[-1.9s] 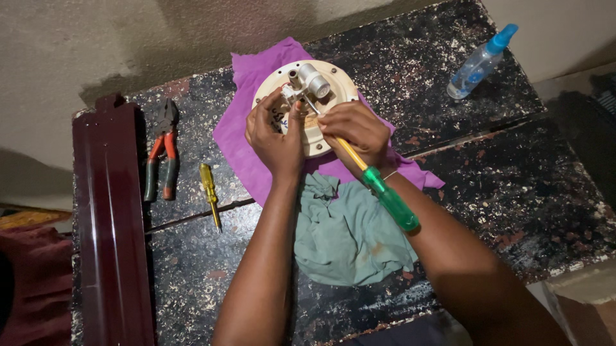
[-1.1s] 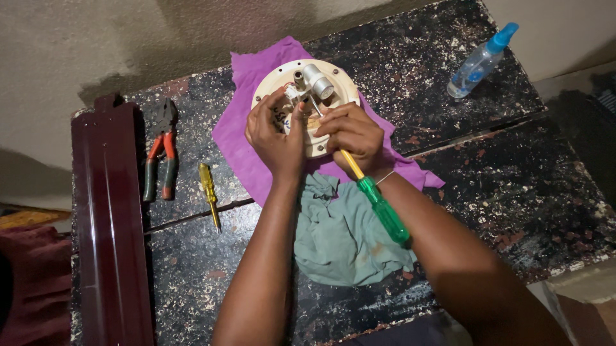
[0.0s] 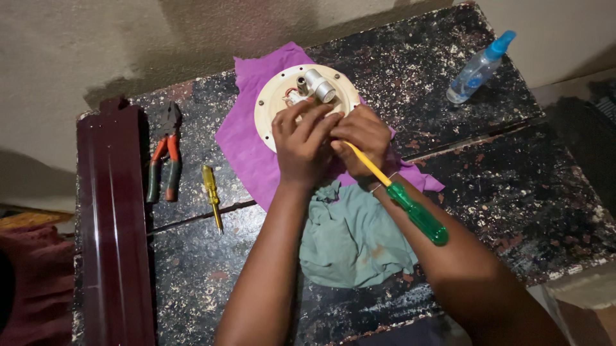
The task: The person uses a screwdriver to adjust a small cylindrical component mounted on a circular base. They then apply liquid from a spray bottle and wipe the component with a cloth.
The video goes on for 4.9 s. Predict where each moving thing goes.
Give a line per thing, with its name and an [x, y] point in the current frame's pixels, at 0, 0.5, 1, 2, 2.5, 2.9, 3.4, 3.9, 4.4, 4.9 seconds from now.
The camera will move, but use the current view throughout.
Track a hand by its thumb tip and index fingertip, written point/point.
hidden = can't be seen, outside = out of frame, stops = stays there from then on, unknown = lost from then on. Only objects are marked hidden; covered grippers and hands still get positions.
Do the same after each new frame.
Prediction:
green-handled screwdriver with yellow shaft: [390, 186] [374, 172] [388, 177] [364, 171] [376, 174] [375, 175] [375, 175] [381, 170] [375, 172] [372, 173]
left hand: [338, 132]/[335, 112] [323, 123]/[309, 108] [302, 111]/[280, 89] [306, 106]/[294, 93] stops
right hand: [328, 143]/[331, 131] [309, 154]/[318, 124] [344, 134]/[335, 127] [331, 123]/[328, 109] [338, 138]/[331, 126] [336, 137]/[331, 126] [331, 130]/[327, 123] [335, 121]/[342, 120] [328, 122]/[334, 119] [327, 125]/[330, 124]

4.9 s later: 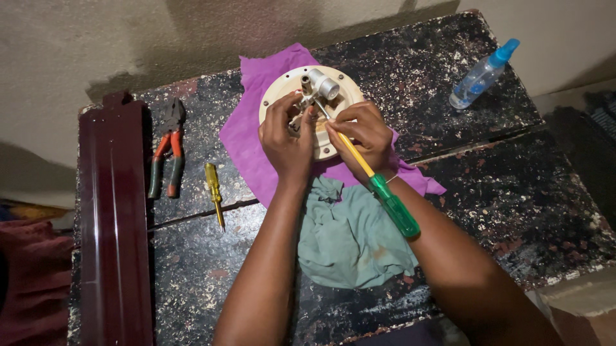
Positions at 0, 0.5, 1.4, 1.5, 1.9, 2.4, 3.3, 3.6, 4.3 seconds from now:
green-handled screwdriver with yellow shaft: [372, 176] [372, 179] [372, 180] [372, 180] [371, 180] [364, 182] [379, 172] [368, 196] [372, 181]
left hand: [311, 110]/[299, 97] [309, 111]/[298, 96] [309, 109]/[298, 97] [310, 110]/[299, 97] [310, 110]/[299, 96] [309, 111]/[295, 95] [321, 117]/[314, 109] [320, 116]/[288, 89] [311, 118]/[309, 102]
right hand: [328, 127]/[332, 126] [334, 135]/[331, 131] [333, 134]/[333, 131] [333, 135]/[331, 131] [332, 135]/[330, 130] [325, 128]/[334, 123] [331, 135]/[334, 126] [338, 146]/[342, 140] [334, 137]/[338, 132]

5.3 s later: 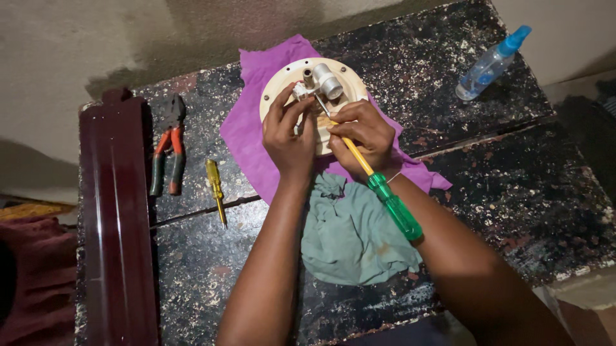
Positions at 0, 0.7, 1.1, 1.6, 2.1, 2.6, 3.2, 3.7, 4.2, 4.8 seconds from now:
green-handled screwdriver with yellow shaft: [372, 175] [367, 179] [365, 183] [385, 179] [375, 176] [370, 179] [370, 180] [370, 179] [364, 178] [362, 179]
right hand: [333, 135]/[332, 129] [340, 140]/[334, 142] [331, 135]/[329, 134] [344, 124]/[337, 106] [333, 125]/[342, 123] [332, 127]/[339, 127] [331, 131]/[337, 129] [330, 128]/[336, 126] [326, 128]/[333, 124] [327, 133]/[327, 129]

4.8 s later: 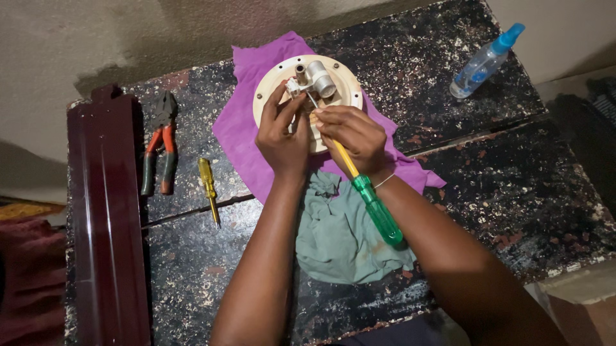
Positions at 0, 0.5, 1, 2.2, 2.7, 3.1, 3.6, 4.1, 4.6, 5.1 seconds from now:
green-handled screwdriver with yellow shaft: [357, 177] [357, 177] [351, 177] [370, 83] [364, 86] [358, 77] stops
silver cylindrical capacitor with white bracket: [321, 79] [322, 79] [322, 84] [324, 79] [323, 79] [317, 79] [313, 70] stops
left hand: [303, 107]/[301, 93] [303, 110]/[303, 90] [311, 106]/[306, 92] [315, 104]/[309, 93] [299, 112]/[296, 92] [294, 105]/[284, 79] [298, 107]/[286, 86] [312, 108]/[296, 85] stops
right hand: [321, 131]/[322, 127] [324, 135]/[322, 131] [332, 132]/[335, 141] [366, 98]/[376, 77] [371, 94]/[370, 95] [330, 107]/[328, 95] [322, 95]/[324, 88] [325, 91]/[326, 84] [320, 91]/[324, 83] [320, 90]/[321, 82]

